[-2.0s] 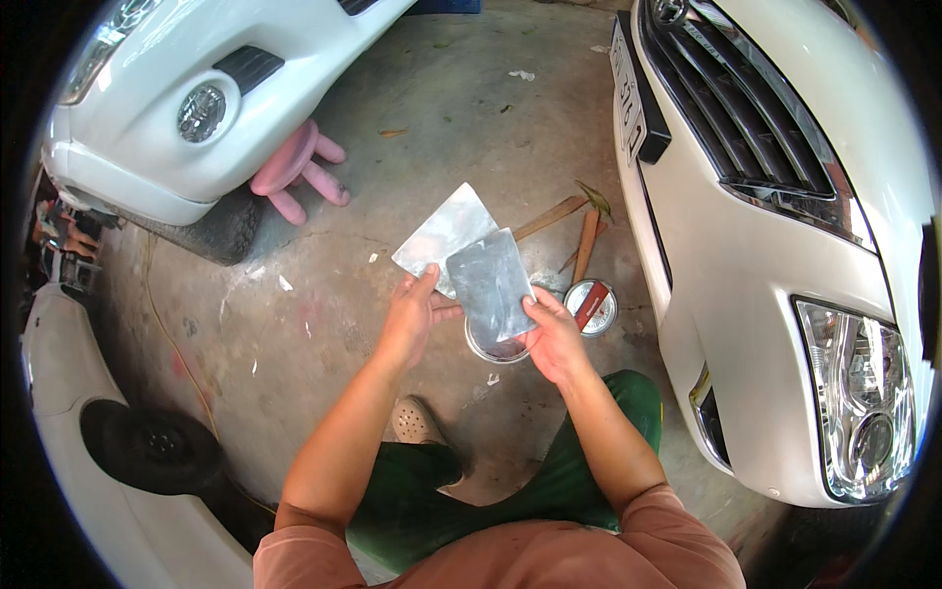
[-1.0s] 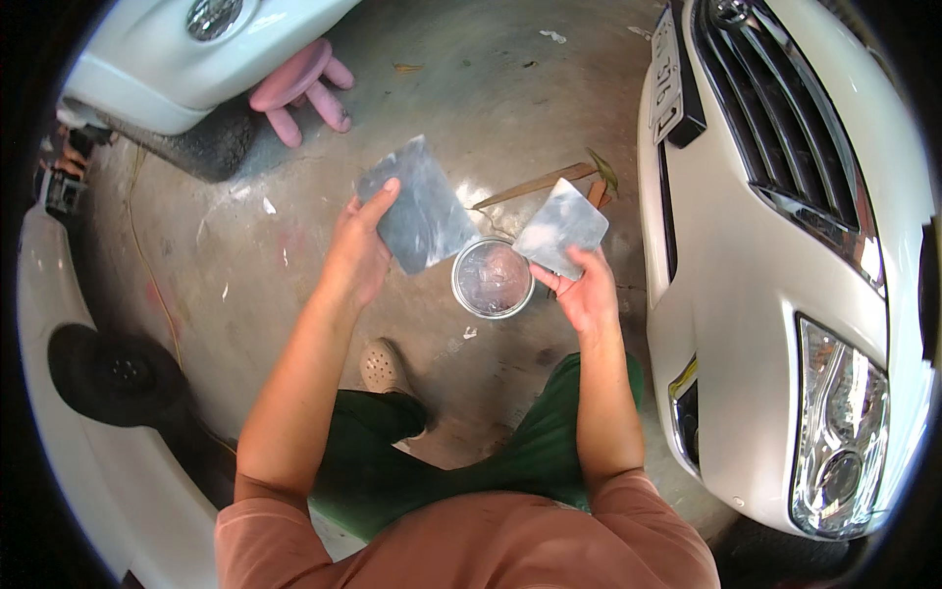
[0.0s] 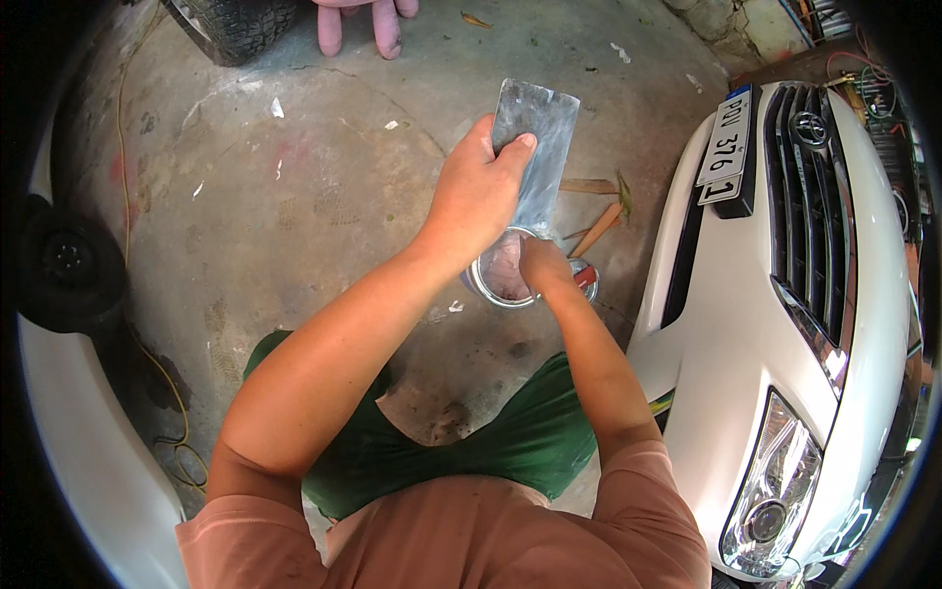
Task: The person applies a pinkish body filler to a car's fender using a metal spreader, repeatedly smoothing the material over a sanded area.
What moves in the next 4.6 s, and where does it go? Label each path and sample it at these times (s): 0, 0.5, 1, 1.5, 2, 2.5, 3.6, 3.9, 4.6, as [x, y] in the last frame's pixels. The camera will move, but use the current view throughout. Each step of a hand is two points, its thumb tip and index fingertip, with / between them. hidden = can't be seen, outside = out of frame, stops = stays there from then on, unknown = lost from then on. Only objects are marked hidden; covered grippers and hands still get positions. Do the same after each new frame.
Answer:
dark gray metal spreader: [531, 156] [529, 160] [522, 170] [500, 175] [502, 218] [555, 236] [580, 250] [584, 265] [583, 245]
light silver metal spreader: [526, 272] [519, 272] [501, 271] [513, 272] [610, 292] [636, 297] [620, 282] [635, 296] [648, 257]
left hand: [527, 137]/[525, 135] [525, 140]/[525, 137] [521, 151]/[522, 149] [500, 159]/[498, 157] [506, 192]/[494, 199] [555, 210]/[551, 213] [569, 222]/[573, 214] [577, 232]/[583, 226] [575, 221]/[574, 214]
right hand: [529, 253]/[527, 245] [523, 255]/[522, 251] [507, 256]/[511, 242] [529, 272]/[529, 260] [634, 290]/[627, 272] [662, 297]/[652, 269] [618, 316]/[620, 277] [632, 326]/[623, 298] [652, 296]/[642, 252]

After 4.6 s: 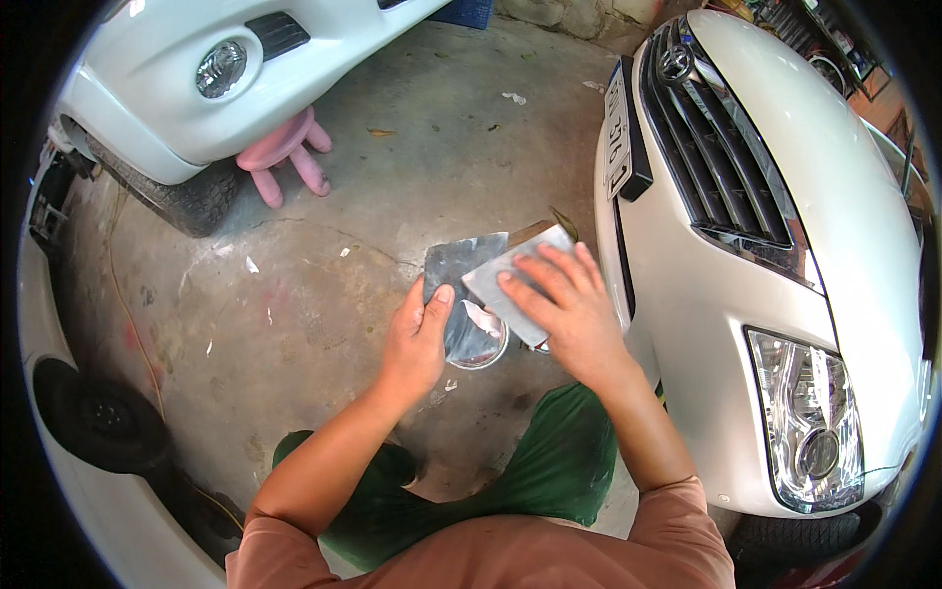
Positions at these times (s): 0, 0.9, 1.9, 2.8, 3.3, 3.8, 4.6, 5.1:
dark gray metal spreader: [462, 299] [441, 285] [465, 291] [481, 331] [447, 286] [430, 302] [430, 285] [437, 289]
light silver metal spreader: [523, 283] [492, 344] [533, 329] [520, 264] [472, 223] [453, 231] [437, 225] [447, 230]
red hardener tube: [560, 318] [560, 318] [560, 318] [560, 318] [556, 320] [554, 321] [532, 264] [570, 266]
left hand: [440, 285]/[450, 278] [422, 277]/[431, 269] [451, 280]/[451, 271] [469, 317]/[466, 301] [429, 278]/[424, 267] [412, 288]/[406, 276] [421, 275]/[420, 268] [429, 279]/[427, 272]
right hand: [548, 311]/[510, 282] [497, 369]/[470, 341] [523, 355]/[532, 314] [529, 271]/[509, 259] [548, 293]/[554, 296] [536, 330]/[554, 336] [535, 265]/[527, 266] [581, 258]/[567, 257]

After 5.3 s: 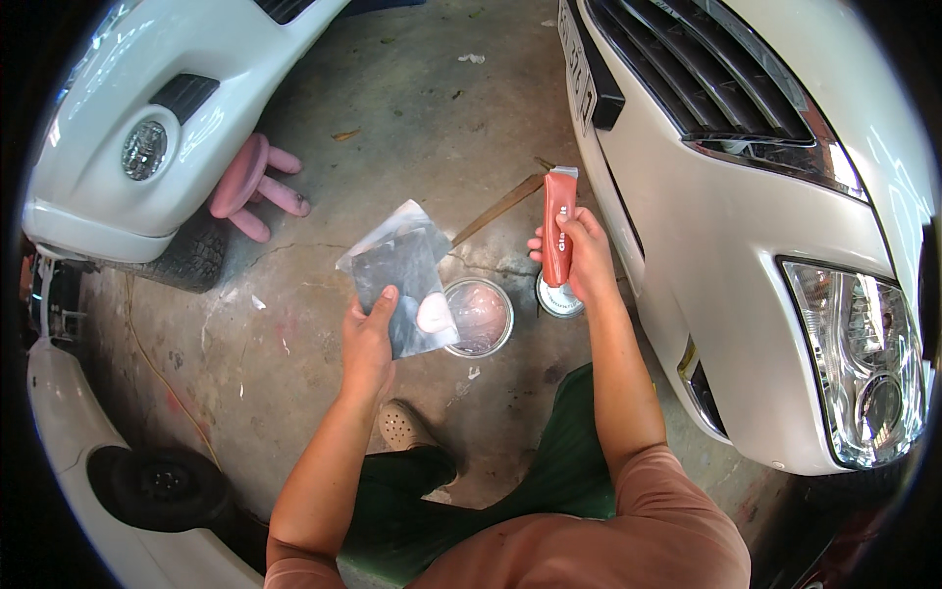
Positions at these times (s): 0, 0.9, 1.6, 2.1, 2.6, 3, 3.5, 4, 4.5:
dark gray metal spreader: [405, 292] [433, 305] [434, 309] [437, 312] [434, 318] [435, 321] [399, 297] [398, 279] [363, 359]
light silver metal spreader: [397, 225] [415, 238] [420, 244] [424, 247] [425, 253] [423, 260] [388, 227] [388, 202] [347, 284]
red hardener tube: [558, 227] [498, 321] [476, 306] [475, 306] [466, 311] [460, 314] [568, 266] [566, 297] [561, 296]
left hand: [392, 287]/[392, 277] [425, 302]/[428, 292] [427, 312]/[426, 294] [428, 316]/[425, 297] [428, 320]/[423, 302] [429, 319]/[428, 306] [383, 288]/[382, 276] [384, 273]/[386, 262] [332, 360]/[338, 337]
right hand: [564, 211]/[555, 214] [481, 292]/[484, 299] [472, 310]/[477, 310] [471, 312]/[478, 310] [468, 314]/[480, 312] [468, 311]/[477, 306] [561, 241]/[559, 239] [564, 273]/[570, 269] [586, 475]/[579, 477]

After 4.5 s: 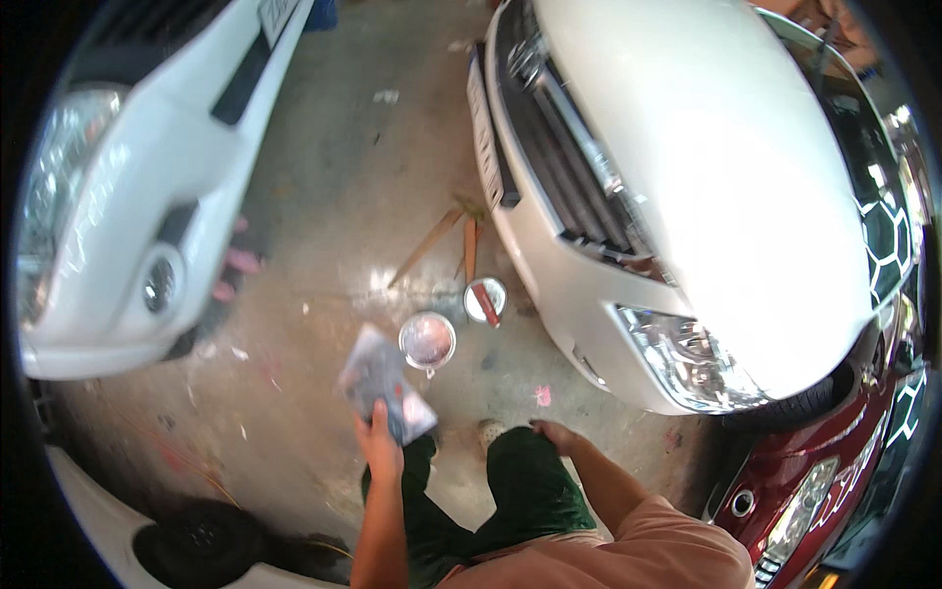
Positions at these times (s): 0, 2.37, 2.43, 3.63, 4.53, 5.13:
dark gray metal spreader: [391, 398] outside outside hidden hidden hidden
light silver metal spreader: [368, 358] [160, 587] [144, 576] hidden hidden hidden

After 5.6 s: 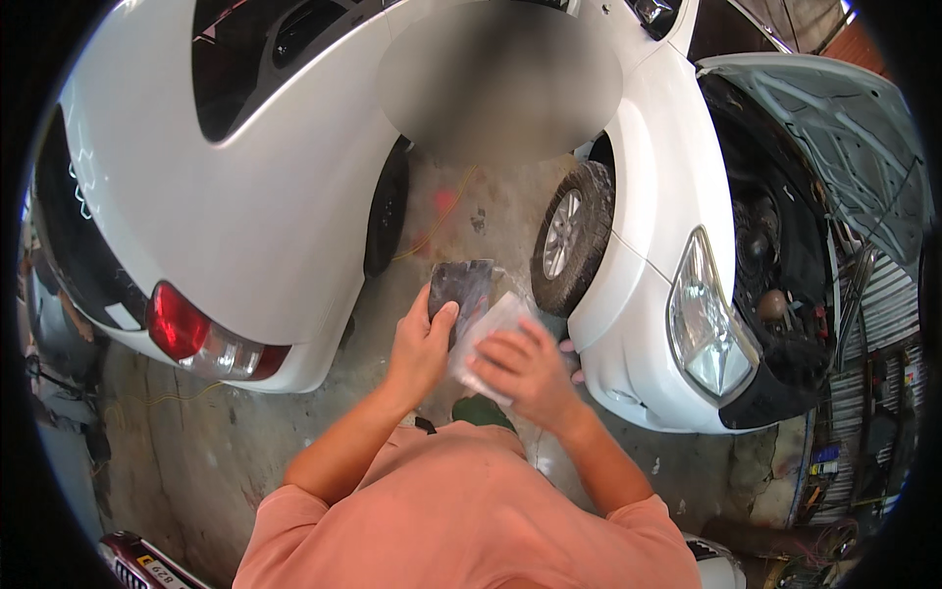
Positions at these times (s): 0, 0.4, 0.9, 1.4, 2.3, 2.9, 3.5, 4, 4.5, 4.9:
dark gray metal spreader: [461, 299] [476, 202] [520, 124] [514, 57] [523, 22] [520, 3] outside outside outside outside
light silver metal spreader: [497, 348] [512, 236] [563, 131] [529, 87] [542, 27] [533, 7] outside outside outside outside
left hand: [450, 305]/[450, 288] [469, 195]/[467, 191] [515, 114]/[512, 112] [510, 53]/[506, 55] [521, 20]/[520, 21] [517, 1]/[516, 3] outside outside outside outside
right hand: [499, 380]/[477, 365] [521, 266]/[505, 233] [568, 151]/[553, 134] [535, 100]/[522, 87] [548, 33]/[539, 26] [535, 15]/[529, 5] outside outside outside outside

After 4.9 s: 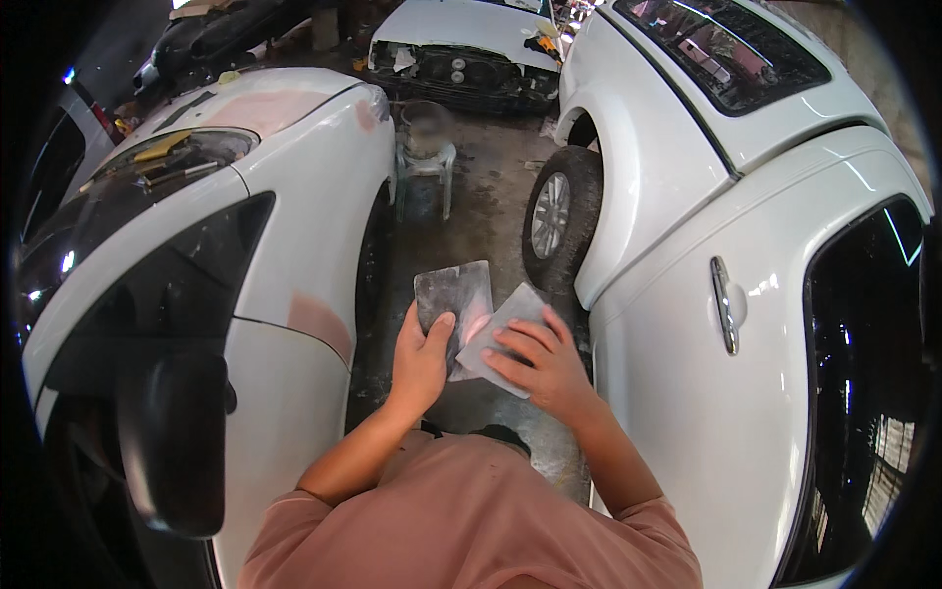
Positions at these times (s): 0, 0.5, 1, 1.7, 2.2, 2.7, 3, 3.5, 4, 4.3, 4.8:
dark gray metal spreader: [455, 315] [413, 233] [444, 174] [467, 100] [436, 78] [403, 71] [386, 60] [409, 64] [419, 54] [412, 50] [418, 57]
light silver metal spreader: [508, 340] [469, 289] [500, 171] [500, 134] [474, 72] [426, 53] [418, 65] [418, 48] [430, 42] [440, 55] [424, 46]
left hand: [445, 317]/[447, 298] [407, 237]/[404, 231] [434, 167]/[432, 163] [464, 99]/[454, 101] [428, 72]/[426, 73] [396, 66]/[390, 67] [384, 59]/[375, 63] [404, 61]/[394, 66] [417, 51]/[405, 54] stops
right hand: [528, 365]/[504, 354] [479, 311]/[457, 300] [507, 191]/[488, 176] [512, 144]/[497, 137] [481, 84]/[465, 73] [433, 62]/[420, 58] [431, 67]/[420, 67] [427, 53]/[418, 50] [440, 47]/[432, 44] [449, 56]/[443, 56] [432, 53]/[425, 48]

